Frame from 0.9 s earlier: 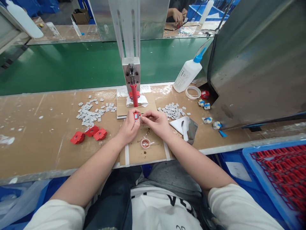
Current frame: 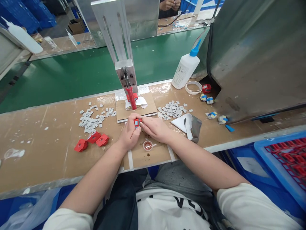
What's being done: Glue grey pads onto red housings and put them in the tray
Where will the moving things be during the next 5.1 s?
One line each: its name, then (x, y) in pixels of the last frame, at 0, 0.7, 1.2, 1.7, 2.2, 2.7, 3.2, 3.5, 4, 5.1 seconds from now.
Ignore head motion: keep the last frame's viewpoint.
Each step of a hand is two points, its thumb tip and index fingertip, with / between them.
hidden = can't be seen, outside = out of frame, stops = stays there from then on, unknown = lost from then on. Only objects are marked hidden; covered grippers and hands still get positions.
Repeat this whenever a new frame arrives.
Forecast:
red plastic housing: (137, 122) (136, 124) (135, 125) (136, 131) (135, 131) (137, 124) (138, 124) (135, 120) (138, 121) (137, 126)
left hand: (139, 127)/(140, 119) (140, 126)/(140, 120) (139, 127)/(139, 121) (140, 133)/(139, 127) (140, 131)/(139, 126) (138, 128)/(139, 119) (140, 127)/(140, 120) (139, 125)/(136, 117) (140, 127)/(140, 114) (139, 131)/(141, 122)
right hand: (140, 125)/(142, 129) (141, 127)/(143, 130) (140, 126)/(142, 131) (141, 133)/(141, 136) (141, 132)/(141, 137) (141, 128)/(145, 131) (141, 128)/(145, 132) (143, 122)/(140, 115) (143, 124)/(139, 115) (143, 129)/(143, 133)

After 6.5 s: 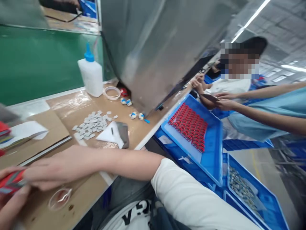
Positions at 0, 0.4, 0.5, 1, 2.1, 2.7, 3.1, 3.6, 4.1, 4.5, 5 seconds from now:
red plastic housing: hidden (9, 184) (21, 178) outside outside outside (13, 201) (28, 197) (36, 200) stops

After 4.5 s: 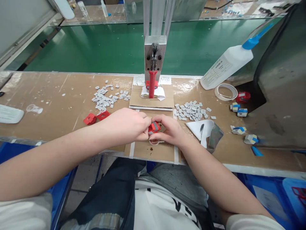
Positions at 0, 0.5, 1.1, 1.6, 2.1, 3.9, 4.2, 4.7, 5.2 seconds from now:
red plastic housing: (154, 127) (152, 128) (154, 124) (156, 120) (156, 122) (157, 115) (154, 116) (150, 114) (152, 119)
left hand: (151, 133)/(141, 129) (137, 129)/(134, 131) (144, 123)/(139, 123) (145, 121)/(138, 120) (150, 124)/(142, 120) (155, 118)/(157, 120) (147, 116)/(145, 115) (154, 119)/(156, 110) (157, 124)/(160, 117)
right hand: (149, 141)/(147, 124) (147, 142)/(146, 126) (146, 135)/(148, 121) (153, 131)/(154, 115) (150, 133)/(151, 116) (146, 125)/(149, 115) (150, 124)/(150, 113) (161, 119)/(168, 116) (156, 138)/(165, 147)

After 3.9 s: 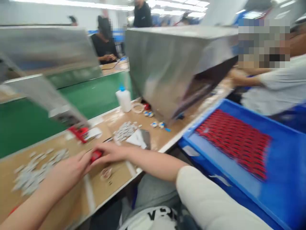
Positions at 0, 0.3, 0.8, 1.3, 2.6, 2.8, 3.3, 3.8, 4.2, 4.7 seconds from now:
red plastic housing: (96, 155) (95, 158) (90, 159) (97, 160) stops
thin glue applicator stick: (106, 176) (106, 176) (106, 176) (103, 175) (100, 157) (100, 157) (98, 159) (98, 159) (99, 159) (102, 157)
left hand: (93, 160)/(99, 159) (88, 162)/(87, 163) (95, 160)/(92, 153) (102, 161)/(102, 154) (105, 163)/(105, 155) stops
right hand: (90, 171)/(91, 159) (92, 167)/(91, 157) (97, 158)/(105, 150) (105, 175)/(116, 175) (101, 150)/(114, 154) (103, 151)/(115, 154) (99, 153)/(112, 155) (100, 153)/(113, 155) (100, 153)/(113, 155) (103, 151)/(116, 154)

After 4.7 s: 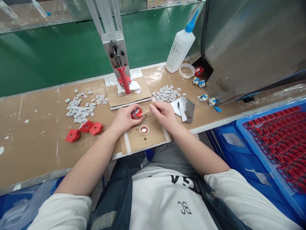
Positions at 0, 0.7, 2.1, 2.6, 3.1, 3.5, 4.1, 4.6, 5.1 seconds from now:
red plastic housing: (137, 114) (132, 107) (134, 108) (108, 96) (98, 91) (106, 83) (120, 80) (120, 82) (122, 82)
red plastic housing: (124, 81) (124, 81) (124, 81) (124, 81) (124, 81) (124, 80) (159, 74) stops
thin glue applicator stick: (146, 112) (147, 130) stops
yellow and blue taped block: (203, 98) (202, 98) (133, 104) (103, 99) (93, 97) hidden hidden hidden hidden
red toggle press lever: (124, 80) (124, 80) (124, 80) (124, 80) outside outside outside (120, 82) (124, 80)
left hand: (143, 118)/(142, 111) (142, 111)/(135, 100) (135, 110)/(133, 98) (112, 95)/(108, 87) (106, 93)/(97, 85) (110, 84)/(107, 77) (130, 83)/(122, 75) (130, 86)/(124, 76) (116, 90)/(112, 79)
right hand: (149, 106)/(160, 113) (204, 99)/(200, 97) (131, 108)/(135, 100) (129, 102)/(124, 84) outside/(110, 10) (120, 88)/(128, 80) outside (129, 94)/(114, 94) (138, 96)/(120, 95)

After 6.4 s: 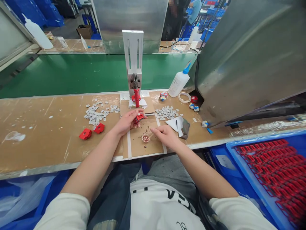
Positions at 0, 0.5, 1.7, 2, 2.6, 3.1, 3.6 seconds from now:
thin glue applicator stick: (150, 136) (153, 116) (148, 122) (148, 135) stops
small grey pad: hidden hidden hidden hidden (164, 120) (140, 117) (142, 119)
left hand: (140, 110)/(144, 111) (143, 118)/(142, 115) (143, 114)/(138, 125) (142, 111)/(139, 124) (140, 111)/(141, 123) (139, 111)/(138, 123) (140, 111)/(138, 124)
right hand: (150, 128)/(163, 136) (159, 113)/(160, 124) (151, 119)/(158, 128) (145, 135)/(154, 138) (164, 120)/(166, 120) (143, 118)/(140, 117) (142, 119)/(141, 119)

